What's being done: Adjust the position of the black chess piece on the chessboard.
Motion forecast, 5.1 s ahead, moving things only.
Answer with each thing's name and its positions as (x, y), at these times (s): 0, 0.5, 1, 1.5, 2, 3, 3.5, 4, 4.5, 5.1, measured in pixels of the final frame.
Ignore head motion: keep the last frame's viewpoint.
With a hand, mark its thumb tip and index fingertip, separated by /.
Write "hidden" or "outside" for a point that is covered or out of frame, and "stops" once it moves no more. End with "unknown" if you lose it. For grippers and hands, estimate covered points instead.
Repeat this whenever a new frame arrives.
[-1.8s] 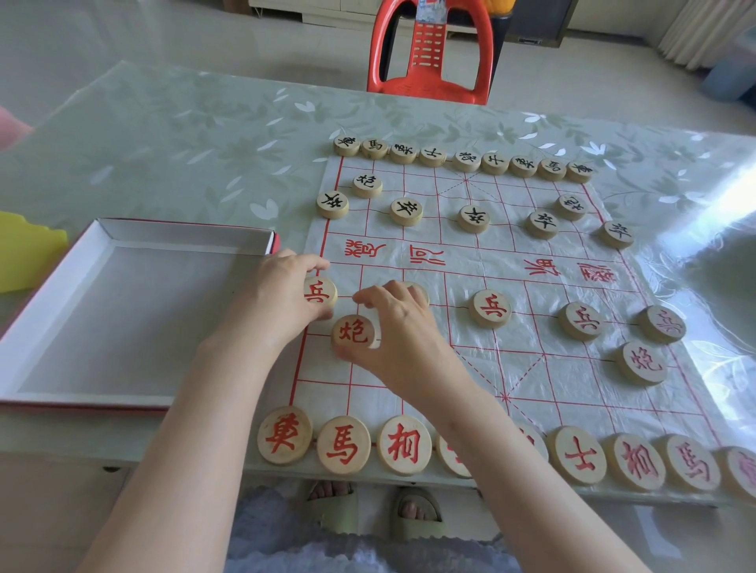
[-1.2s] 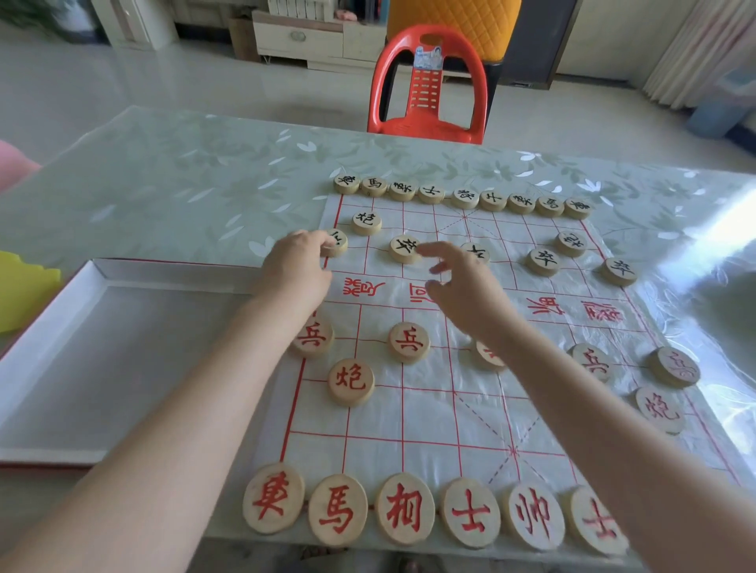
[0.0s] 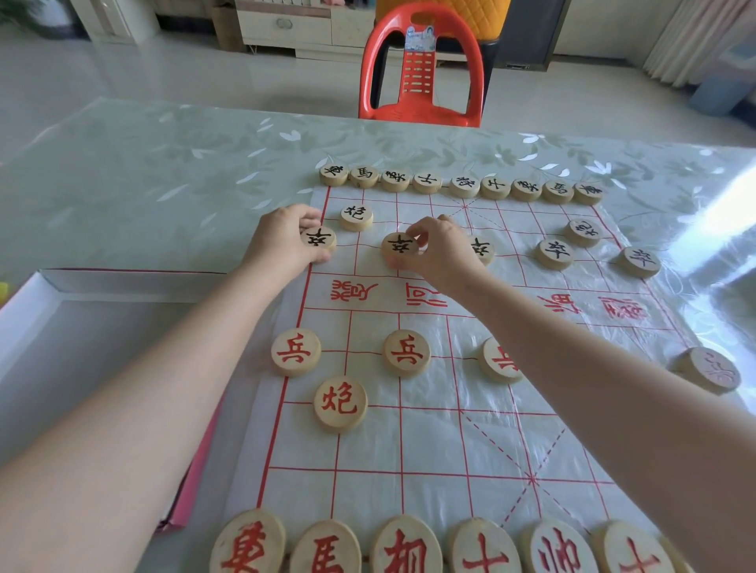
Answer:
left hand: (330, 259)/(319, 212) (339, 253)/(321, 203) (473, 253)/(469, 216) (493, 259)/(482, 225) (491, 257)/(480, 223) (493, 259)/(480, 225) (493, 259)/(483, 226) (494, 261)/(481, 229) (494, 261)/(481, 229) (495, 264)/(478, 223)
right hand: (385, 251)/(407, 226) (386, 256)/(412, 222) (598, 269)/(574, 226) (547, 247)/(562, 235) (542, 265)/(556, 239) (666, 275)/(662, 229) (627, 259)/(646, 252) (626, 269)/(632, 244) (613, 264)/(641, 248) (612, 267)/(646, 242)

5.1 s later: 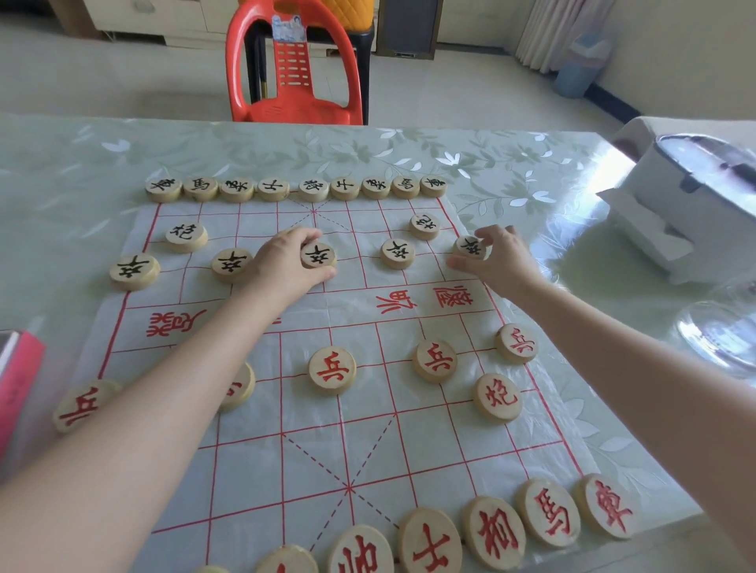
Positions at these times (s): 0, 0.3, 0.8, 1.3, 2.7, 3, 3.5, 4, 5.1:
black soldier chess piece: (470, 249) (466, 250) (465, 249) hidden (425, 234) stops
black cannon chess piece: (185, 235) (185, 235) (185, 235) hidden (197, 236) (197, 236) (197, 241) stops
left hand: (337, 269)/(319, 229) (343, 244)/(324, 200) (267, 272)/(268, 228) (181, 256)/(191, 226) (143, 188)/(148, 147) (185, 193)/(153, 173) (170, 203)/(165, 171) (168, 202)/(163, 167) (168, 176)/(157, 141)
right hand: (446, 258)/(476, 229) (450, 254)/(488, 211) (450, 243)/(472, 235) (386, 233)/(412, 196) (162, 244)/(181, 206) (192, 242)/(182, 208) (175, 250)/(196, 220) (174, 252)/(199, 223) (222, 183)/(239, 162)

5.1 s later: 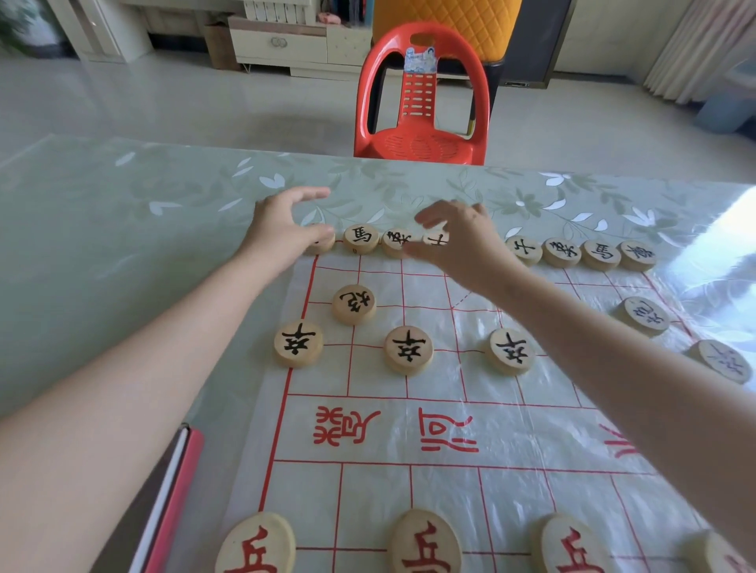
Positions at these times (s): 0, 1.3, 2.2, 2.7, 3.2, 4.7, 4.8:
black advisor chess piece: (435, 241) hidden hidden hidden (444, 244) (452, 245) (452, 244)
left hand: (333, 224)/(326, 184) (392, 243)/(368, 210) (384, 245)/(363, 220) (388, 247)/(359, 222) (454, 243)/(441, 209) (473, 255)/(455, 211) (467, 245)/(461, 212)
right hand: (398, 242)/(413, 215) (377, 247)/(393, 209) (389, 242)/(401, 234) (391, 243)/(400, 223) (497, 257)/(481, 220) (479, 253)/(485, 216) (481, 254)/(485, 218)

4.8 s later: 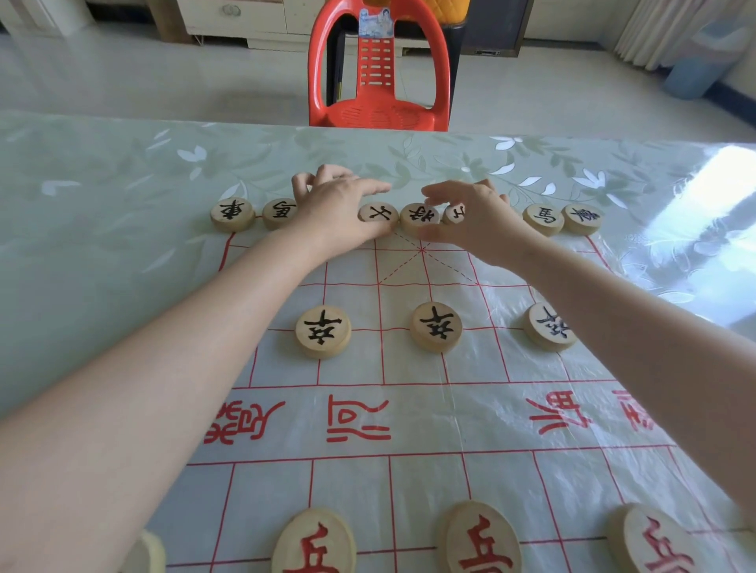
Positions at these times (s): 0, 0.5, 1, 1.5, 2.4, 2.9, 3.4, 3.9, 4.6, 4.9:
black advisor chess piece: (455, 215) (455, 215) (455, 215) (455, 215) (470, 219) (466, 217) (467, 220) (466, 220) (476, 220) (476, 220)
left hand: (398, 215)/(393, 180) (396, 215)/(377, 193) (394, 223)/(374, 192) (414, 215)/(387, 177) (490, 221)/(460, 197) (467, 214)/(477, 187) (485, 217)/(473, 191) (482, 218)/(458, 202) (499, 244)/(487, 213) (512, 262)/(511, 232)
right hand: (413, 225)/(420, 186) (416, 229)/(414, 191) (409, 223)/(412, 191) (487, 200)/(483, 160) (492, 225)/(492, 200) (486, 220)/(498, 199) (484, 222)/(492, 197) (490, 220)/(488, 203) (596, 249)/(585, 223) (657, 255)/(645, 235)

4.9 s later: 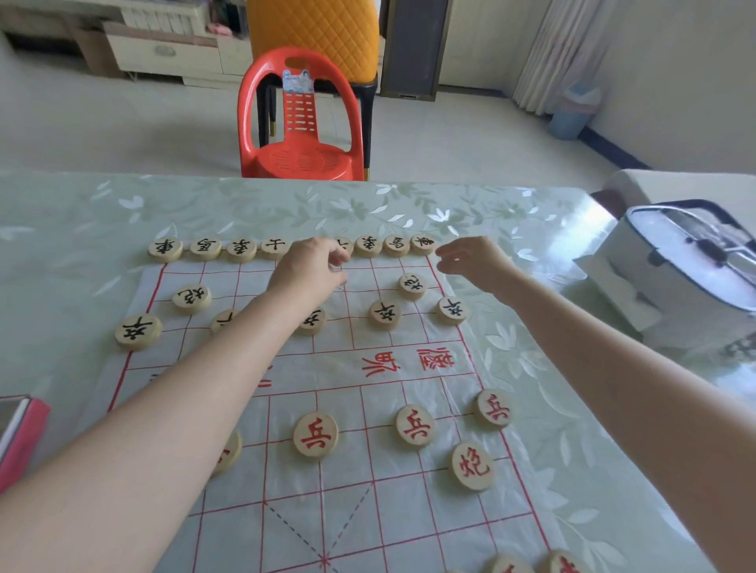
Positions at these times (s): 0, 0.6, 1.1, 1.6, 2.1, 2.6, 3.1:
left hand: (346, 273)/(349, 256) (364, 265)/(371, 257) (373, 260)/(381, 251) (399, 248)/(403, 223) (414, 245)/(391, 232) (418, 245)/(394, 222) (409, 250)/(403, 229)
right hand: (436, 266)/(436, 254) (408, 291)/(405, 264) (422, 264)/(423, 239) (417, 251)/(415, 229) (416, 247)/(421, 227) stops

